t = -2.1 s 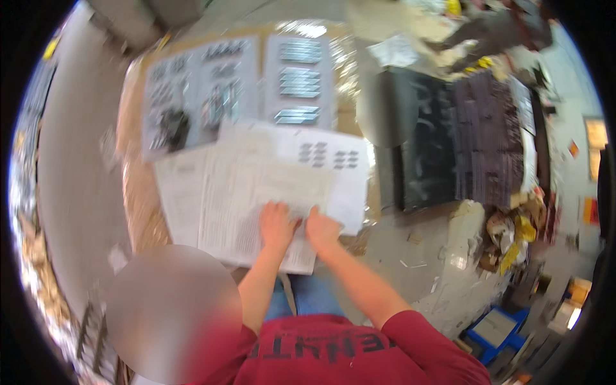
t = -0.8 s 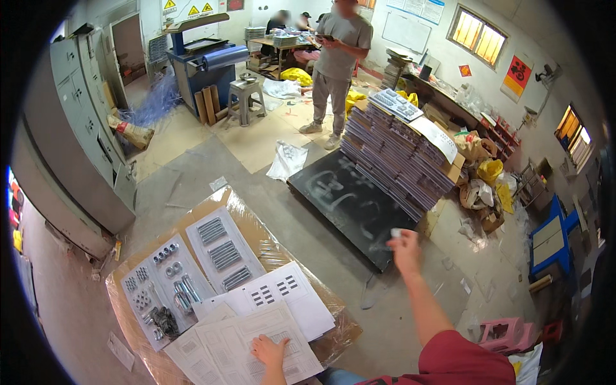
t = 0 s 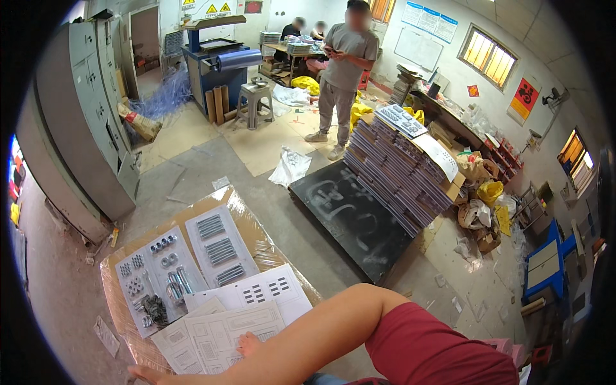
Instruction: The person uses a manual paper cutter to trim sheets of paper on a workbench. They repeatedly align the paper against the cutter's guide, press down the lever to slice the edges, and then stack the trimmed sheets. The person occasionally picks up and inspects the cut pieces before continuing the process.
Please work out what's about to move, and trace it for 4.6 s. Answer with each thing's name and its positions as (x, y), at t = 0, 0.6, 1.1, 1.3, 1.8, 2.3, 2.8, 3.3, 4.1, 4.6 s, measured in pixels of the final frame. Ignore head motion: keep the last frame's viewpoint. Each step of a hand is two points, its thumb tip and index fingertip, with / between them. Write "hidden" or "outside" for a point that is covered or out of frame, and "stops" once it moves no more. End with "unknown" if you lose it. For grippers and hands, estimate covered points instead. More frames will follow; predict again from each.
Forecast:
white sheets with black printed marks: (271, 295) (271, 295) (271, 295) (271, 295) (271, 295) (271, 295) (271, 295) (271, 295) (283, 303) (329, 307)
grey board with printed outlines: (234, 333) (241, 345) (237, 349) (238, 350) (234, 370) (216, 364) outside (225, 381) (202, 353) (202, 353)
roll of clear tape: (317, 293) (263, 318) (230, 271) (201, 282) stops
left hand: (264, 337)/(251, 333) (258, 344)/(254, 338) (221, 375)/(207, 372) (218, 376)/(205, 375) outside outside (199, 384)/(199, 374) outside (279, 343)/(289, 341) (318, 335)/(309, 335)
right hand: outside (267, 322)/(267, 319) (259, 296)/(261, 285) (294, 336)/(297, 329) (295, 345)/(296, 340) (275, 326)/(277, 330) (332, 326)/(328, 327) (336, 332)/(337, 328) (321, 320)/(321, 314) (396, 303)/(392, 304)

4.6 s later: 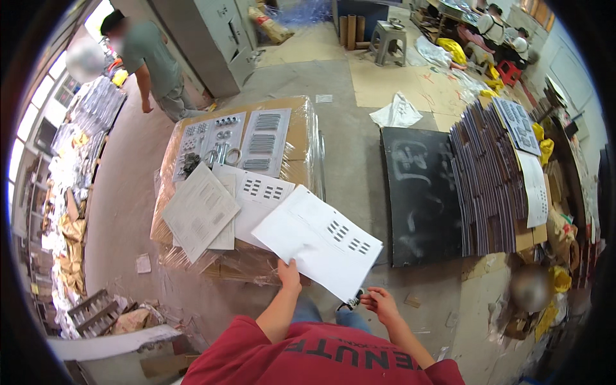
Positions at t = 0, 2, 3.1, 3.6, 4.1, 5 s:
white sheets with black printed marks: (318, 243) (286, 66) (398, 18) (451, 13) (488, 22) (529, 48)
left hand: (291, 258)/(286, 253) (309, 106)/(306, 108) (386, 20)/(386, 20) (431, 5)/(431, 8) (478, 21)/(477, 21) (522, 51)/(522, 51)
right hand: (372, 292)/(369, 289) (350, 80)/(342, 92) (416, 44)/(414, 48) (464, 33)/(465, 35) (497, 47)/(499, 51) (536, 69)/(536, 71)

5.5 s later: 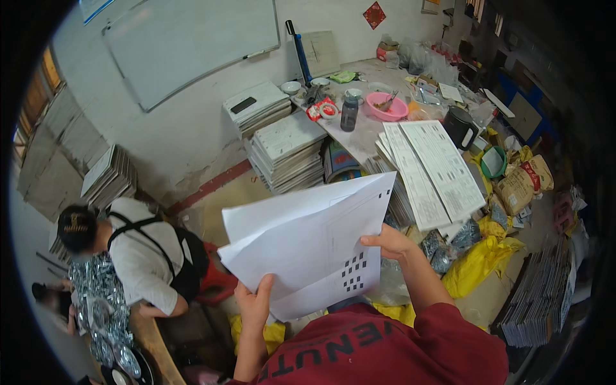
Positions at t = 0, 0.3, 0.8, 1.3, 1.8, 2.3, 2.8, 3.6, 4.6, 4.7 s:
paper cutter with blue guide: (316, 55) (316, 55) (316, 55) (319, 51) (330, 45) hidden hidden hidden (503, 372) (509, 369)
white sheets with black printed marks: (310, 248) (294, 171) (346, 132) (344, 126) (334, 142) (336, 163) (339, 318) outside hidden hidden
left hand: (265, 275)/(255, 263) (246, 176)/(244, 177) (287, 69)/(275, 71) (303, 55)/(295, 62) (315, 46)/(306, 48) unknown
right hand: (362, 242)/(349, 228) (329, 163)/(331, 166) (360, 140)/(365, 141) (348, 121)/(361, 132) (329, 139)/(329, 160) (320, 176)/(319, 193) (298, 339)/(297, 342) outside unknown

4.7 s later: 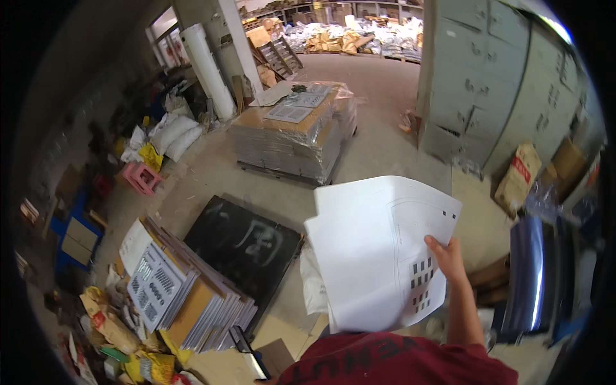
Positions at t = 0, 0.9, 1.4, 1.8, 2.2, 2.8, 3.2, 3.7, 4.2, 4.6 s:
paper cutter with blue guide: (272, 358) (229, 130) (262, 132) (274, 140) (279, 148) (275, 147) (277, 169) stops
white sheets with black printed marks: (380, 252) (330, 88) (325, 90) (303, 89) (300, 92) (303, 91) (278, 77) (238, 71) (247, 82) (271, 93)
left hand: (271, 374)/(259, 376) (212, 125)/(213, 131) (236, 118)/(238, 121) (243, 122)/(247, 128) (247, 129)/(252, 136) (247, 129)/(250, 134) (251, 123)/(251, 132) (227, 84)/(233, 79) (239, 85)/(240, 86) (269, 83)/(270, 84)
right hand: (429, 238)/(429, 238) (349, 81)/(351, 85) (324, 83)/(331, 88) (300, 77)/(307, 81) (297, 80)/(306, 84) (300, 85)/(307, 90) (273, 78)/(275, 80) (233, 72)/(237, 73) (246, 82)/(249, 86) (254, 105)/(258, 108)

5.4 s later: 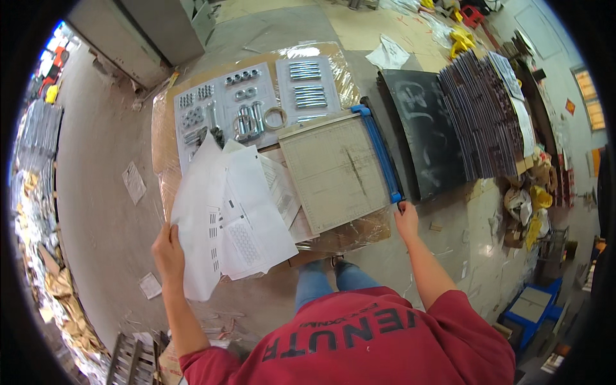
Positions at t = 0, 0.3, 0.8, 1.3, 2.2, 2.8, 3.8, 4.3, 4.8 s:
paper cutter with blue guide: (339, 170) (330, 169) (334, 156) (341, 160) stops
white sheets with black printed marks: (204, 217) (255, 208) (321, 188) (320, 182) (330, 167) (327, 171) (330, 170) (333, 166) (338, 163)
left hand: (175, 227)/(174, 225) (215, 206)/(211, 208) (280, 161)/(276, 158) (312, 162)/(312, 143) (360, 154)/(358, 133) (361, 155)/(360, 135) (360, 148)/(362, 133) (362, 147)/(359, 128) (358, 152)/(357, 134)
right hand: (394, 211)/(401, 205) (382, 197)/(400, 194) (378, 204)/(396, 200) (404, 199)/(414, 185) (389, 159)/(387, 158) (381, 163)/(380, 163) (380, 161)/(382, 156) (382, 158)/(381, 158) (383, 154)/(383, 155)

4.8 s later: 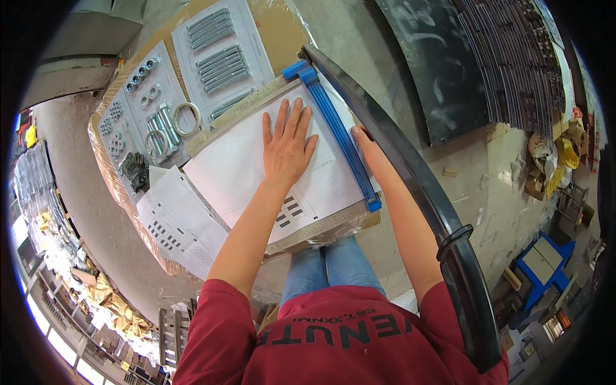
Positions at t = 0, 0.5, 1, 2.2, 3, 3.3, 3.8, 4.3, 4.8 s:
paper cutter with blue guide: (286, 162) (286, 162) (286, 162) (286, 162) (286, 162) (286, 162) (286, 162) (336, 207) (300, 169)
left hand: (314, 137)/(308, 109) (318, 134)/(312, 106) (321, 134)/(313, 105) (321, 137)/(327, 110) (325, 140)/(327, 110) (330, 141)/(326, 110) (351, 151)/(324, 107) stops
right hand: (356, 134)/(357, 133) (365, 127)/(363, 131) (366, 126)/(364, 133) (371, 176)/(372, 177) (373, 179)/(374, 182) (376, 176)/(374, 180) (373, 179)/(372, 180) (477, 285)/(471, 215) (403, 245)/(404, 221)

